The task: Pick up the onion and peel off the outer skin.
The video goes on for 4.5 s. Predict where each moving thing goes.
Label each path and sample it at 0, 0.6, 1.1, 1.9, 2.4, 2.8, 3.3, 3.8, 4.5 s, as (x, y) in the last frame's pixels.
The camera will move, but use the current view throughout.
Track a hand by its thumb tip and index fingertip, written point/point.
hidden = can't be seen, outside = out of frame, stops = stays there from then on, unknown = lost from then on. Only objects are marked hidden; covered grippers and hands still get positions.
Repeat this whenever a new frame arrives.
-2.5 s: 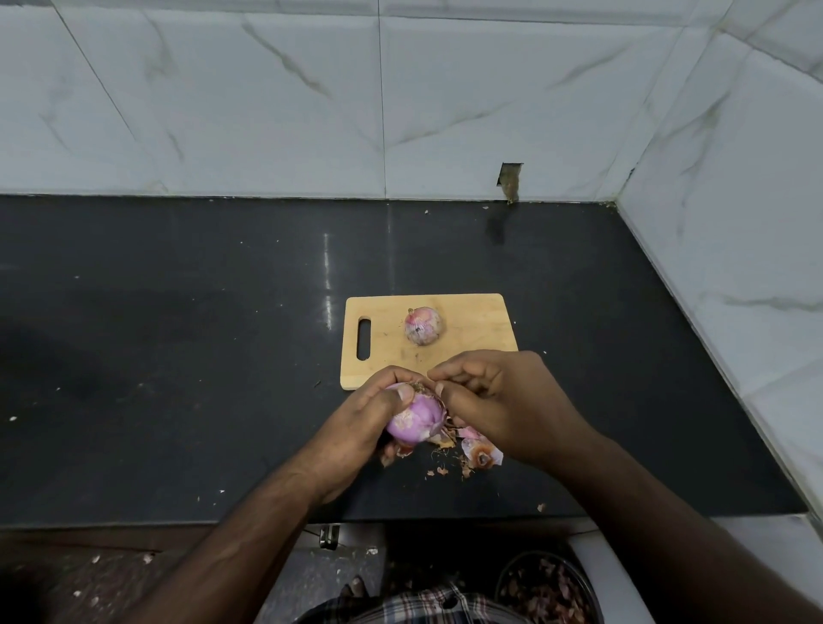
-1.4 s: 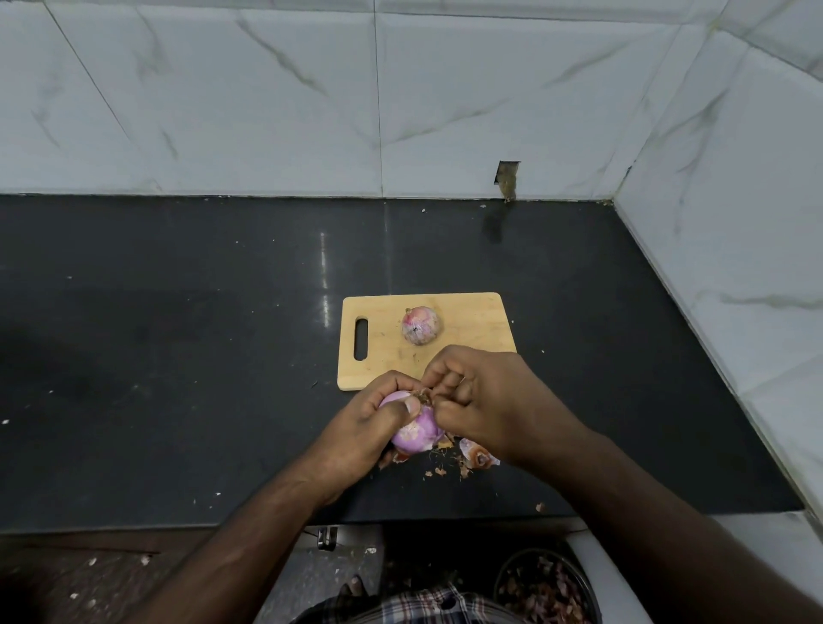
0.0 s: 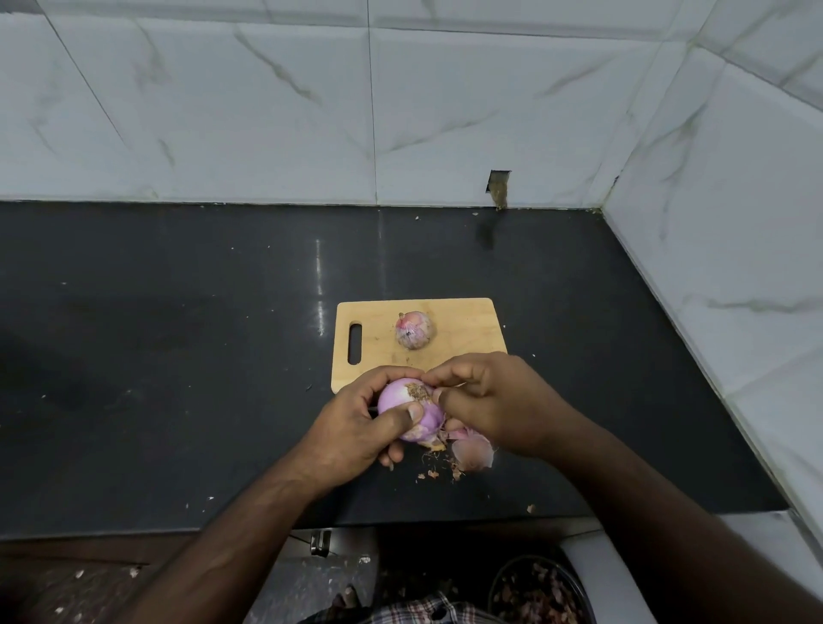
purple onion: (410, 409) (413, 409) (412, 408) (404, 405) (409, 400) (403, 396) (404, 399) (402, 386) (410, 395)
left hand: (421, 408)/(426, 378) (426, 408)/(429, 380) (421, 406)/(425, 376) (410, 405)/(417, 372) (401, 390)/(424, 376) (386, 359)/(415, 403) (385, 359)/(415, 416) (385, 351)/(410, 404) (392, 357)/(417, 406)
right hand: (445, 387)/(421, 379) (444, 398)/(423, 380) (454, 385)/(433, 384) (432, 405)/(416, 371) (450, 387)/(426, 376) (424, 421)/(421, 373) (421, 417)/(429, 389) (413, 408)/(423, 368) (425, 412)/(432, 389)

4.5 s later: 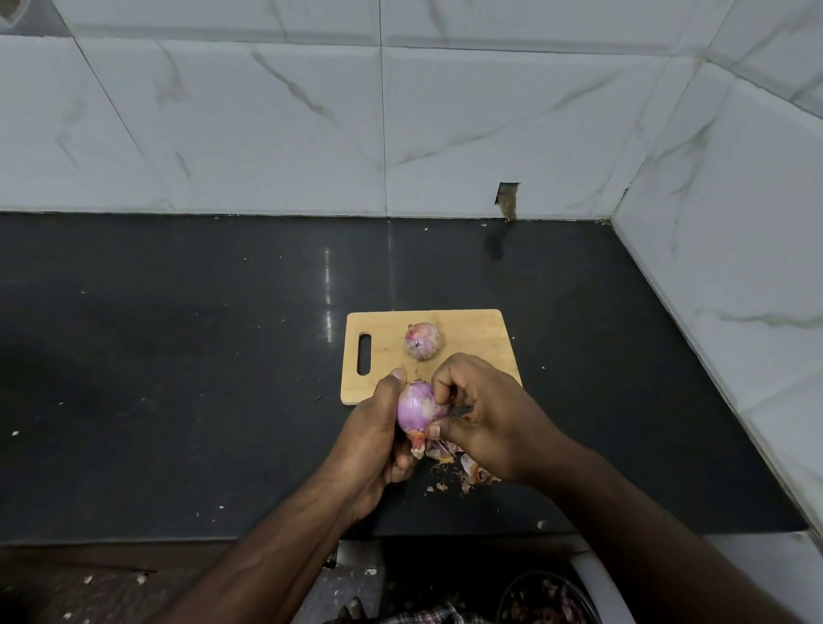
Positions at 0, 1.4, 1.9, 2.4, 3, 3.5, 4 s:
purple onion: (419, 408) (399, 387) (404, 400) (411, 410) (413, 408) (421, 416) (425, 415)
left hand: (402, 369)/(426, 419) (378, 363)/(408, 402) (378, 355)/(419, 424) (404, 365)/(415, 446) (395, 356)/(417, 444) (411, 367)/(427, 400) (414, 371)/(431, 398)
right hand: (434, 426)/(441, 403) (446, 428)/(433, 423) (432, 430)/(431, 373) (411, 442)/(426, 389) (414, 436)/(427, 388) (410, 445)/(436, 393) (410, 446)/(440, 399)

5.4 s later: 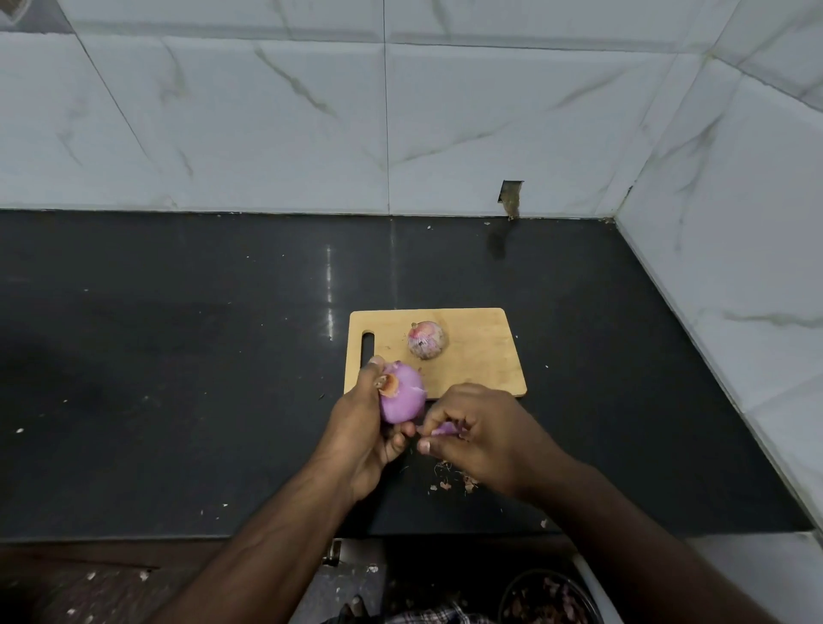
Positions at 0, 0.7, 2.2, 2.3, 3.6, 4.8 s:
purple onion: (401, 392) (423, 407) (422, 403) (418, 404) (414, 400) (405, 388)
left hand: (385, 355)/(410, 386) (414, 369)/(428, 385) (447, 434)/(424, 368) (445, 435)/(423, 367) (445, 429)/(420, 366) (431, 410)/(404, 372)
right hand: (420, 445)/(425, 438) (415, 427)/(430, 386) (429, 417)/(427, 379) (433, 411)/(427, 382) (435, 413)/(439, 389) (449, 408)/(453, 385)

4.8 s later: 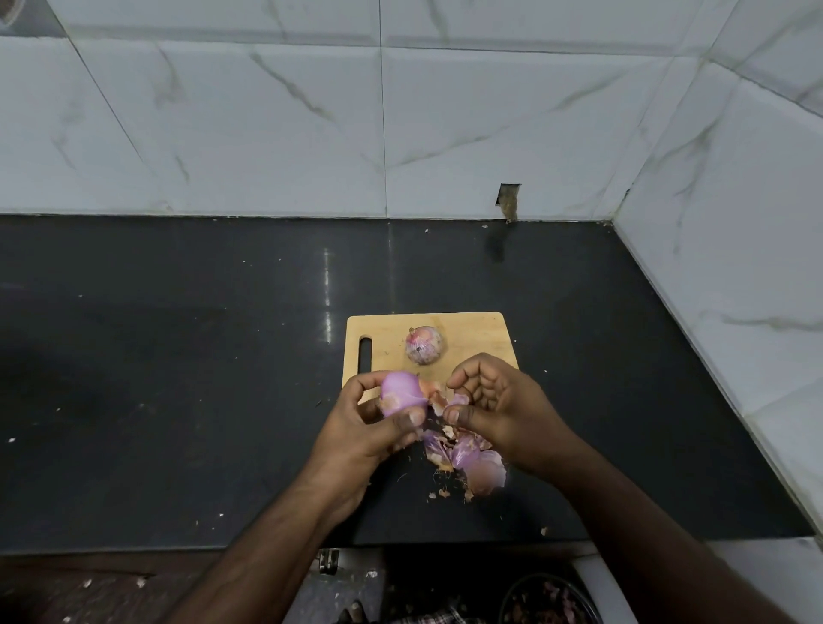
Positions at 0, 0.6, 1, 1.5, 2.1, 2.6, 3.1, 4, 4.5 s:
purple onion: (403, 395) (403, 409) (404, 408) (405, 411) (399, 404) (417, 422) (415, 418) (410, 412) (411, 406)
left hand: (429, 418)/(402, 379) (405, 408)/(435, 405) (405, 404)/(420, 387) (406, 409)/(419, 384) (392, 399)/(405, 381) (414, 406)/(430, 393) (398, 386)/(414, 392) (414, 401)/(425, 392) (435, 440)/(422, 369)
right hand: (447, 415)/(451, 392) (465, 387)/(457, 373) (427, 408)/(429, 358) (427, 401)/(421, 392) (469, 415)/(462, 396) (412, 454)/(418, 377) (409, 442)/(417, 383) (435, 392)/(418, 375) (437, 405)/(451, 428)

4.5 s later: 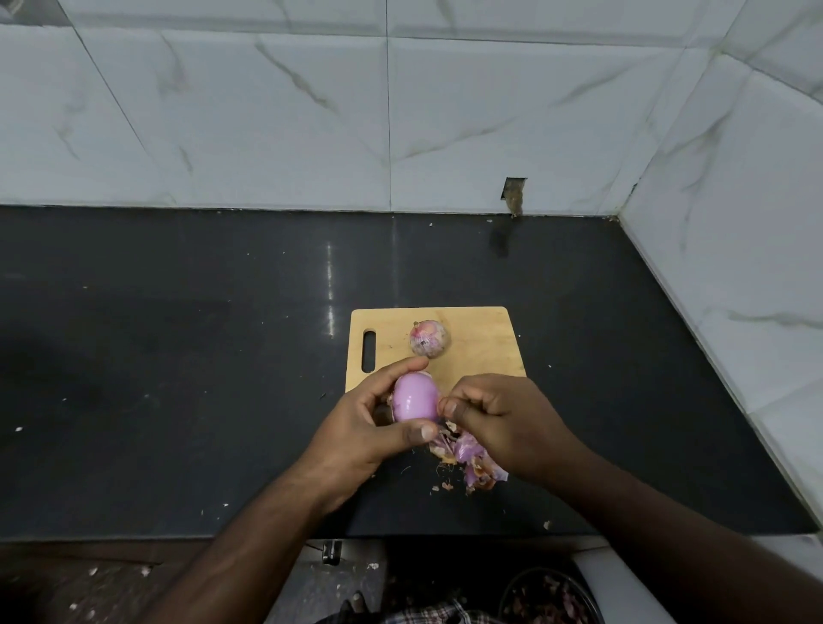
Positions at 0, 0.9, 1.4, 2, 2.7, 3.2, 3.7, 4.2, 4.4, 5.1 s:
purple onion: (415, 399) (424, 443) (425, 430) (414, 411) (416, 399) (421, 393) (424, 397) (416, 405) (420, 409) (421, 414)
left hand: (440, 433)/(427, 362) (437, 474)/(453, 424) (434, 392)/(457, 451) (413, 388)/(435, 385) (402, 363)/(439, 381) (439, 430)/(431, 370) (446, 426)/(433, 364) (447, 416)/(428, 376) (438, 419)/(432, 382) (441, 420)/(435, 383)
right hand: (442, 398)/(455, 421) (476, 458)/(467, 463) (482, 380)/(480, 390) (500, 409)/(472, 404) (435, 400)/(431, 364) (470, 388)/(460, 385) (454, 398)/(439, 362) (443, 412)/(431, 381) (452, 409)/(436, 383) (463, 396)/(441, 383)

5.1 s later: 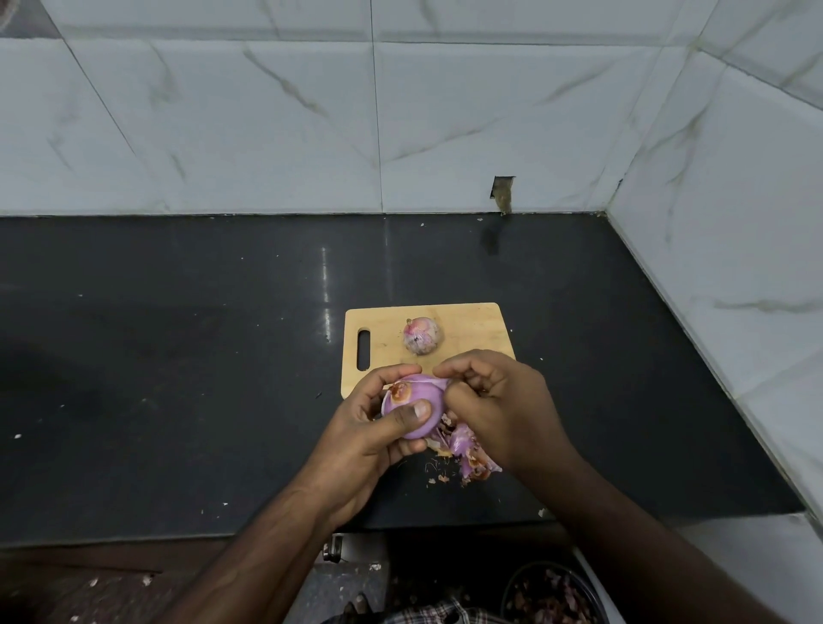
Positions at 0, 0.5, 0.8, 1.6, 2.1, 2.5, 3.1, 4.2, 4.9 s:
purple onion: (414, 405) (412, 410) (412, 401) (419, 396) (418, 413) (417, 418) (399, 384) (405, 395) (405, 402)
left hand: (433, 410)/(427, 376) (444, 415)/(419, 377) (440, 415)/(417, 374) (429, 403)/(423, 363) (428, 399)/(438, 372) (415, 397)/(436, 380) (376, 351)/(433, 381) (389, 349)/(419, 392) (392, 339)/(425, 411)
right hand: (455, 387)/(433, 375) (436, 388)/(423, 374) (448, 376)/(436, 363) (457, 389)/(449, 365) (440, 384)/(422, 382) (468, 387)/(435, 386) (448, 384)/(444, 353) (410, 410)/(424, 393) (421, 404)/(409, 381)

